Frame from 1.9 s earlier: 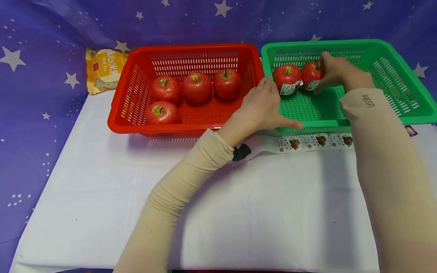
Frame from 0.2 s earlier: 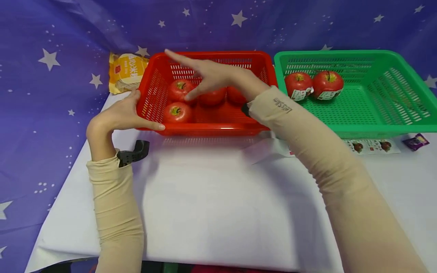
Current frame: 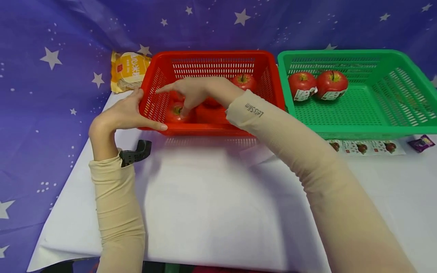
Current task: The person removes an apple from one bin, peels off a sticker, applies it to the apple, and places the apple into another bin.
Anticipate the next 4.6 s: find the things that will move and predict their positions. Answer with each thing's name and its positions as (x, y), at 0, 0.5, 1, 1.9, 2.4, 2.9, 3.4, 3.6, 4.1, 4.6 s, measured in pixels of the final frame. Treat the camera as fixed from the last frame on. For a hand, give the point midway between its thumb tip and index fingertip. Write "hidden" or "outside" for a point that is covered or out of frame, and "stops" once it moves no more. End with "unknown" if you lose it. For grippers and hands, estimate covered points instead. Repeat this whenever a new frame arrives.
red apple: (179, 114) (179, 115) (181, 105) (250, 158) (255, 172) (256, 172) (261, 182) stops
white strip of stickers: (335, 146) (335, 146) (335, 146) (335, 146) (335, 146) (335, 146) (333, 145) (333, 146) (331, 145) (324, 144)
white apple sticker: hidden hidden hidden hidden (306, 148) hidden hidden hidden (294, 150) (296, 151)
left hand: (156, 106) (154, 104) (155, 104) (155, 105) (155, 103) (259, 171) (268, 184) (283, 160) (280, 151) (283, 153)
right hand: (166, 105) (170, 115) (177, 109) (242, 163) (248, 175) (270, 163) (283, 150) (282, 151) (283, 155) (288, 154)

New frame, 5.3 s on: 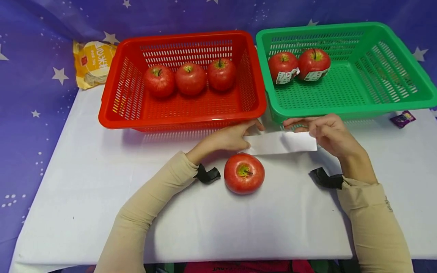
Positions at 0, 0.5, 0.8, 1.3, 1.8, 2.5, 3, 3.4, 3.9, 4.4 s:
red apple: (244, 174) (244, 174) (244, 174) (244, 174) (247, 173) (245, 173) (245, 173) (245, 173) (247, 160) (248, 154)
white strip of stickers: (290, 142) (273, 140) (271, 143) (319, 139) stops
white apple sticker: (311, 130) (290, 146) (278, 143) (271, 138) (275, 140) (263, 137) (259, 143) (268, 139) (277, 145) (265, 156)
left hand: (254, 138) (265, 137) (262, 143) (257, 154) (251, 175) (256, 142) (259, 146) (255, 148) (251, 162) (252, 142)
right hand: (313, 136) (288, 150) (280, 152) (273, 146) (278, 138) (267, 135) (260, 134) (269, 136) (269, 145) (260, 154)

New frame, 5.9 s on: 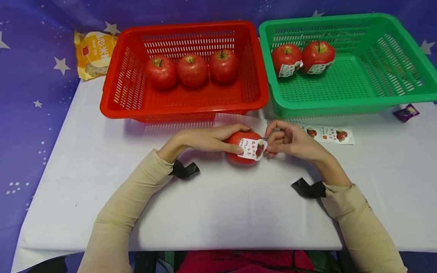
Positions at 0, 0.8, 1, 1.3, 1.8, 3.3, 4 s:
red apple: (244, 148) (249, 152) (257, 152) (301, 146) (371, 64) (351, 56) hidden
white apple sticker: (253, 149) (256, 156) (264, 158) (317, 159) (390, 66) (348, 67) hidden
left hand: (246, 141) (252, 147) (259, 143) (284, 89) (291, 86) (290, 87) unknown
right hand: (268, 143) (255, 143) (256, 146) (301, 145) (377, 59) (355, 53) unknown

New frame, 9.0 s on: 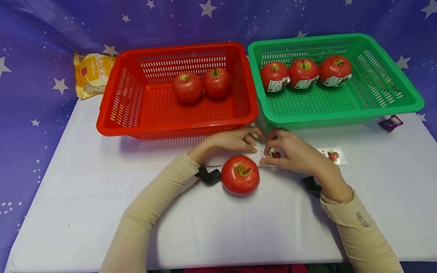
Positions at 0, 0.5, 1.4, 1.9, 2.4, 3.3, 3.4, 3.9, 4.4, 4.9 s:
red apple: (240, 175) (240, 175) (240, 175) (240, 175) (240, 175) (239, 159) (240, 159) (239, 160) (235, 161) (241, 169)
white apple sticker: (270, 155) (269, 150) (264, 145) (259, 148) (273, 141) (253, 161) (253, 161) (251, 162) (244, 165) (247, 171)
left hand: (258, 146) (262, 147) (263, 145) (257, 154) (250, 163) (241, 160) (242, 163) (242, 155) (239, 156) (243, 163)
right hand: (265, 161) (269, 160) (267, 153) (263, 150) (277, 144) (255, 164) (255, 164) (258, 165) (259, 164) (249, 161)

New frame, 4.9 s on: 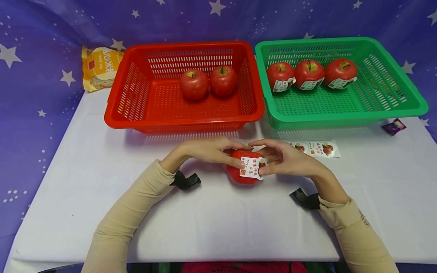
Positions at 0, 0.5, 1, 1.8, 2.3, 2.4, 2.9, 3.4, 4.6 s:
red apple: (245, 166) (247, 166) (249, 170) (308, 115) (303, 88) (298, 95) (291, 99) stops
white apple sticker: (253, 168) (255, 167) (255, 173) (318, 129) (304, 98) (300, 104) (292, 110) stops
left hand: (248, 160) (253, 162) (252, 167) (263, 129) (290, 112) (289, 116) (288, 117) (284, 101) (127, 105)
right hand: (254, 159) (248, 162) (252, 162) (317, 112) (304, 85) (299, 90) (291, 97) (277, 81) (180, 88)

